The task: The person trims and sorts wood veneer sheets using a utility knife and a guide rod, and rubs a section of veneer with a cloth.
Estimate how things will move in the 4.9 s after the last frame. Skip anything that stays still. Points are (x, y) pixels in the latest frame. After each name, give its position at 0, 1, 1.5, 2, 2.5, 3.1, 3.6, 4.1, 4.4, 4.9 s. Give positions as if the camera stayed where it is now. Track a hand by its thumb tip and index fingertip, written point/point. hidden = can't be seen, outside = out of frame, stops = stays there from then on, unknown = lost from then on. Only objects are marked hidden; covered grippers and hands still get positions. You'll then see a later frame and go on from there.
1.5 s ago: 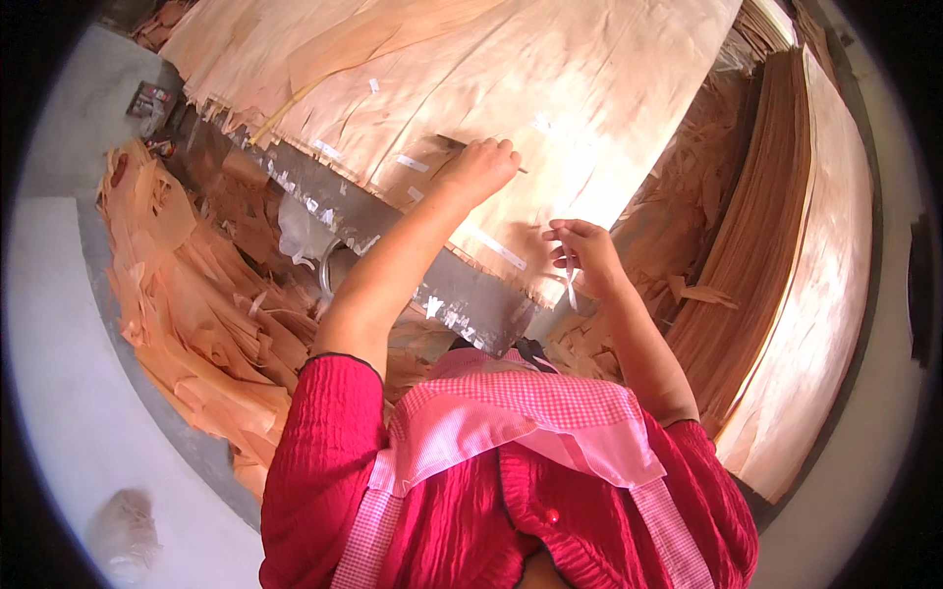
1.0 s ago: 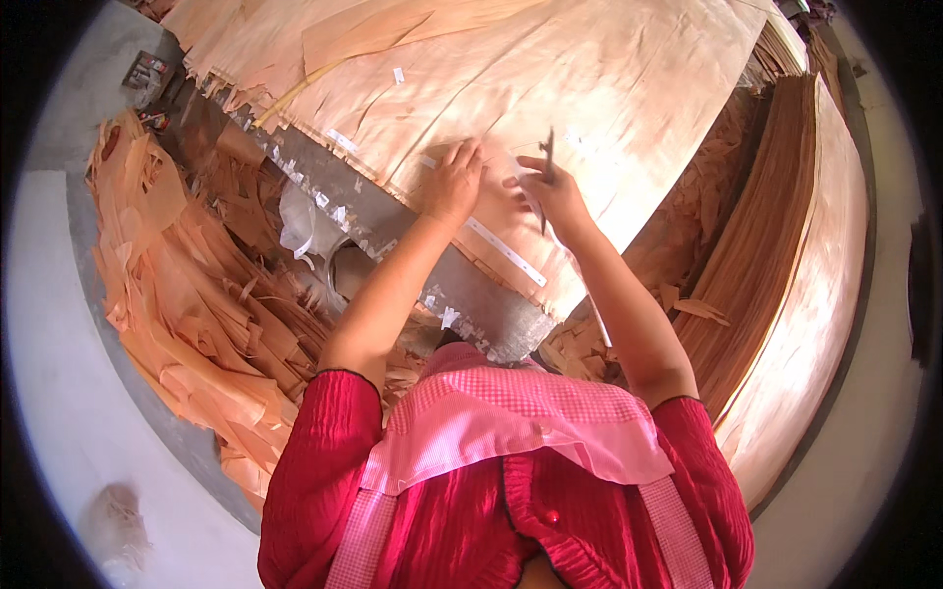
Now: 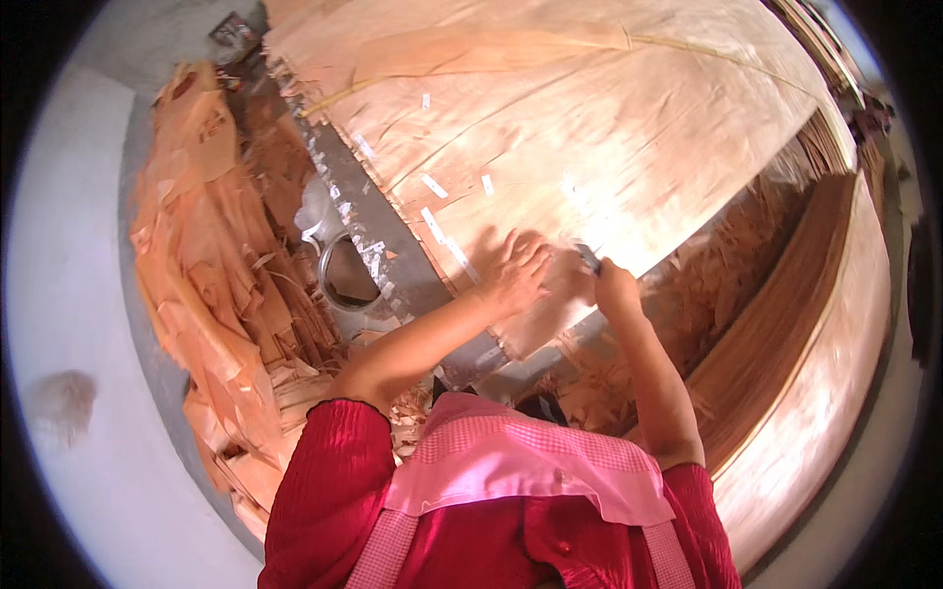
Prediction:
black utility knife: (589, 259) (764, 102) (738, 73) (765, 63) (745, 54) (654, 120) (560, 98) (625, 158) (633, 231) (593, 227)
bamboo guide rod: (634, 41) (634, 41) (634, 41) (634, 41) (634, 41) (634, 41) (634, 41) (634, 41) (459, 95) (512, 48)
large veneer sheet: (604, 155) (604, 155) (604, 155) (680, 117) (684, 111) (669, 110) (557, 104) stops
wide orange veneer piece: (471, 53) (471, 53) (471, 53) (471, 53) (471, 53) (471, 53) (509, 117) (613, 167) (650, 191) (644, 184)
white tape strip: hidden hidden hidden hidden hidden (666, 135) (671, 114) (669, 114) (666, 160) (653, 243)
left hand: (546, 291)/(546, 257) (721, 113)/(713, 90) (713, 101)/(695, 82) (715, 141)/(699, 122) (734, 146)/(718, 126) (669, 271)/(663, 256) (532, 402)/(525, 390) (380, 211)/(371, 190) (386, 183)/(385, 172) (396, 102)/(395, 87)
right hand: (588, 274)/(597, 272) (768, 108)/(767, 109) (746, 75)/(745, 70) (770, 64)/(772, 59) (749, 58)/(747, 53) (654, 130)/(652, 134) (563, 110)/(566, 101) (626, 177)/(620, 156) (619, 235)/(627, 227) (576, 234)/(601, 227)

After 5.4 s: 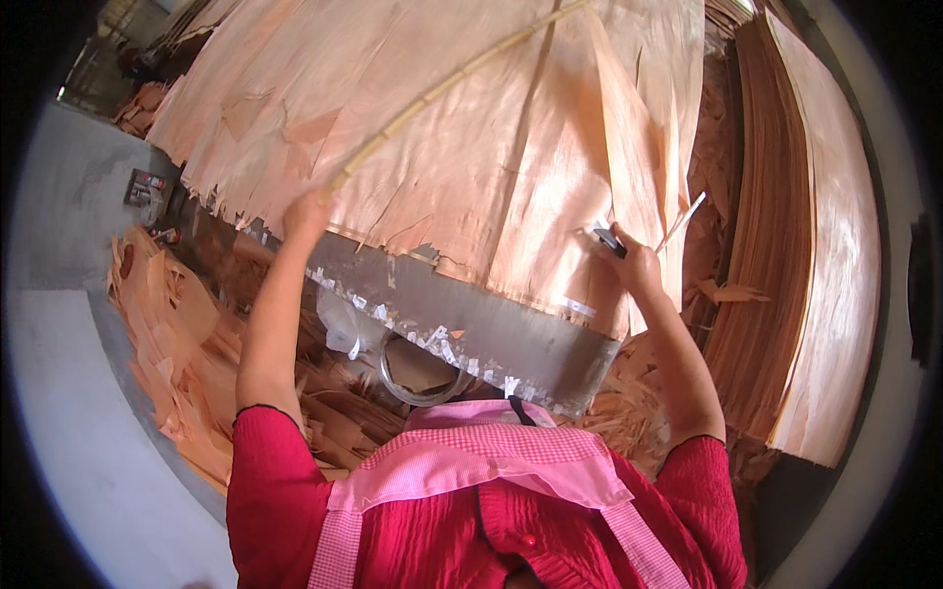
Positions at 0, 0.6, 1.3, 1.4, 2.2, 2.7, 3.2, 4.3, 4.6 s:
black utility knife: (610, 241) (635, 253) (691, 359) (667, 399) (491, 342) (546, 225) (527, 174) (527, 287) (506, 337)
bamboo guide rod: (464, 71) (345, 101) stops
wide orange veneer piece: (637, 155) (647, 160) (623, 161) (622, 166) (534, 150) (528, 146) (512, 126) (502, 162) (512, 149)
white tape strip: (681, 222) (684, 247) (659, 334) (646, 354) (471, 335) (476, 341) (476, 341) (476, 341) (472, 329)
left hand: (334, 208)/(324, 192) (525, 249)/(538, 229) (598, 194)/(602, 192) (591, 200)/(595, 194) (481, 109)/(493, 91) (505, 144)/(505, 98) (495, 83)/(520, 100) (461, 192)/(472, 167) (464, 194)/(475, 170)
right hand: (602, 253)/(617, 228) (621, 261)/(631, 248) (669, 355)/(664, 363) (644, 384)/(642, 392) (471, 344)/(478, 351) (538, 228)/(560, 236) (544, 112)/(537, 129) (509, 281)/(511, 294) (491, 324)/(491, 327)

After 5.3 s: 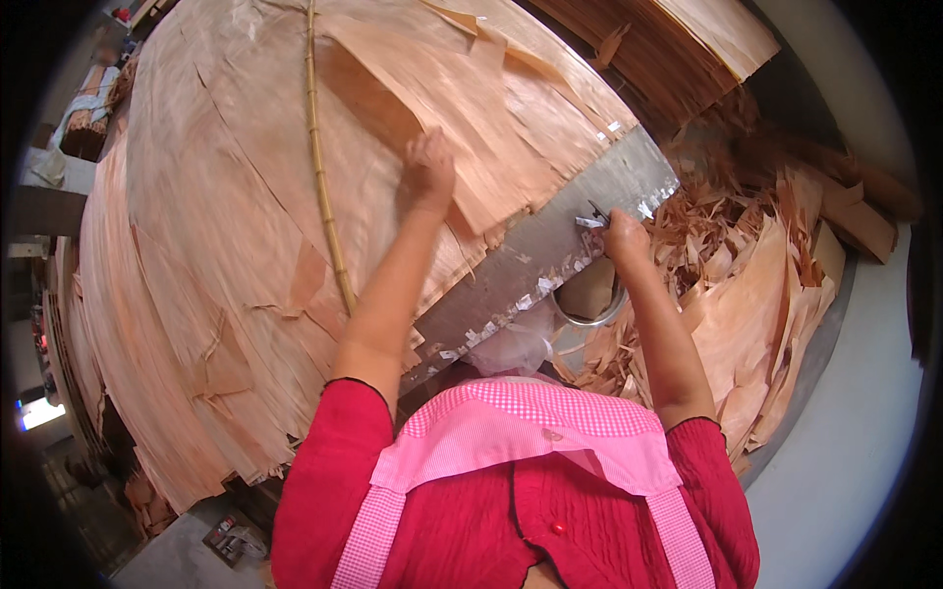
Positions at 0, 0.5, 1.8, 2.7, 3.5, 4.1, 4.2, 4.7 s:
black utility knife: (600, 216) (610, 220) (520, 235) (534, 204) (687, 202) (515, 299) (509, 300) (518, 215)
wide orange veneer piece: (442, 118) (347, 117) (340, 123) (439, 244) (578, 146) (533, 200) (532, 197) (515, 188)
white tape strip: (589, 222) hidden hidden (615, 285) stops
left hand: (449, 151)/(442, 128) (355, 160)/(357, 147) (488, 271)/(463, 238) (414, 263)/(423, 227) (468, 127)/(478, 107) (482, 124)/(480, 119) (488, 136)/(485, 126) (478, 131)/(480, 109)
right hand: (598, 232)/(614, 227) (599, 237)/(608, 235) (522, 254)/(528, 255) (517, 173)/(501, 185) (694, 170)/(692, 172) (525, 264)/(516, 268) (516, 265)/(509, 268) (503, 200)/(509, 202)

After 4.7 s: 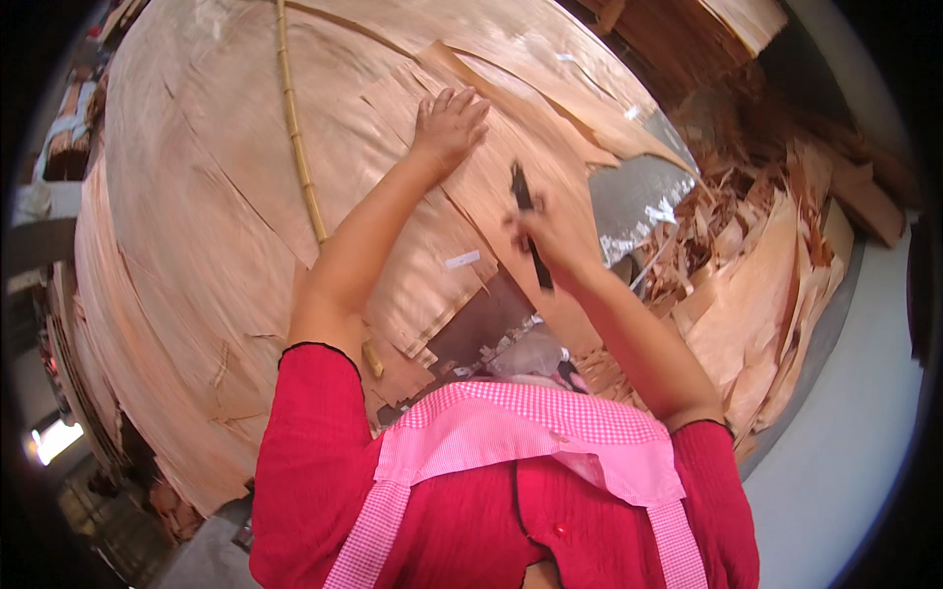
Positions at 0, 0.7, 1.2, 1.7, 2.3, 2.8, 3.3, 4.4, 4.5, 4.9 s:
black utility knife: (530, 225) (470, 111) (463, 106) (456, 151) (506, 267) (512, 112) (455, 94) (624, 154) (626, 148) (371, 205)
wide orange veneer piece: (523, 184) (530, 162) (529, 164) (528, 180) (536, 206) (528, 197) (523, 193) (536, 208) (538, 206) (537, 201)
narrow tapered veneer strip: (597, 121) (597, 121) (597, 121) (597, 121) (597, 121) (597, 121) (597, 121) (597, 121) (584, 111) (425, 146)
left hand: (478, 121)/(478, 94) (441, 83)/(450, 69) (441, 83)/(448, 69) (451, 87)/(449, 68) (494, 124)/(462, 92) (467, 113)/(450, 68) (466, 108)/(429, 52) (476, 119)/(477, 107) (480, 120)/(481, 112) (480, 134)/(468, 130)
right hand: (514, 209)/(519, 209) (467, 116)/(468, 101) (463, 112)/(465, 97) (456, 163)/(467, 161) (517, 281)/(516, 247) (530, 132)/(513, 105) (466, 105)/(459, 90) (621, 176)/(637, 154) (621, 161)/(639, 146) (396, 202)/(398, 205)

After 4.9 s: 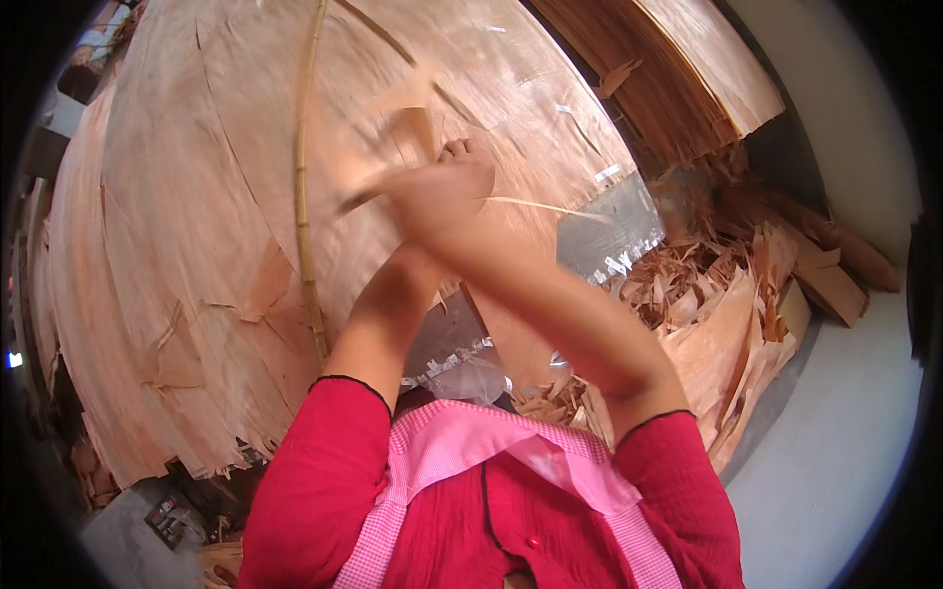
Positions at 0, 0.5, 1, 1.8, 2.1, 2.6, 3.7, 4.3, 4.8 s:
black utility knife: (362, 197) (654, 287) (687, 227) (442, 97) (445, 102) (524, 119) (580, 167) (457, 225) (460, 225)
wide orange veneer piece: (508, 236) (509, 255) (507, 242) (492, 251) stops
white tape strip: (580, 327) (580, 327) (566, 258) (539, 158) (541, 159) (502, 126) hidden (542, 255) (546, 256)
narrow tapered veneer strip: (420, 162) (230, 324) stops
left hand: (472, 162)/(462, 156) (468, 160)/(474, 148) (463, 156)/(462, 139) (459, 148)/(452, 139) (445, 135)/(436, 126) (483, 165)/(486, 150) (474, 282)/(464, 266) (466, 282)/(460, 275) (466, 280)/(460, 273)
right hand: (386, 200)/(386, 204) (636, 279)/(629, 280) (669, 230)/(663, 231) (448, 119)/(466, 121) (472, 124)/(478, 121) (506, 129)/(506, 134) (576, 189)/(584, 189) (466, 247)/(475, 248) (467, 246)/(479, 246)

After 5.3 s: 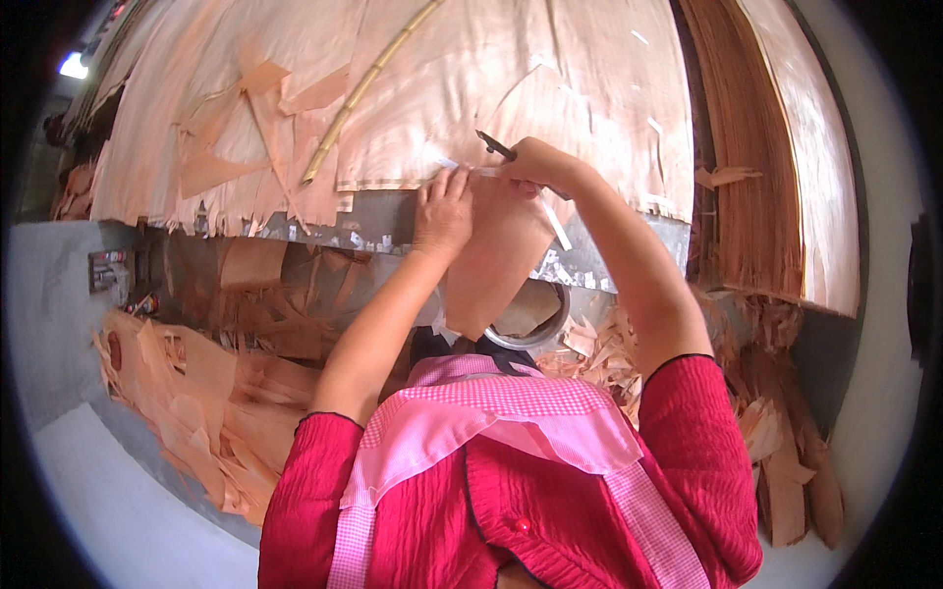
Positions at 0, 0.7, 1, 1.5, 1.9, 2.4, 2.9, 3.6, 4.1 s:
black utility knife: (501, 149) (595, 165) (598, 165) (606, 182) (538, 95) (546, 184) (582, 202) (508, 186) (574, 202)
white tape strip: (553, 221) (533, 177) (532, 174) (518, 176) stops
left hand: (471, 198)/(474, 173) (547, 228)/(551, 175) (558, 230)/(561, 181) (582, 228)/(581, 183) (492, 122)/(489, 107) (477, 133)/(479, 97) (477, 220)/(483, 155) (442, 240)/(477, 220) (473, 219)/(477, 160)
right hand: (504, 174)/(513, 182) (589, 186)/(592, 193) (590, 185)/(591, 191) (593, 202)/(594, 211) (520, 102)/(524, 100) (560, 204)/(554, 188) (618, 218)/(588, 196) (536, 194)/(514, 175) (601, 223)/(576, 197)

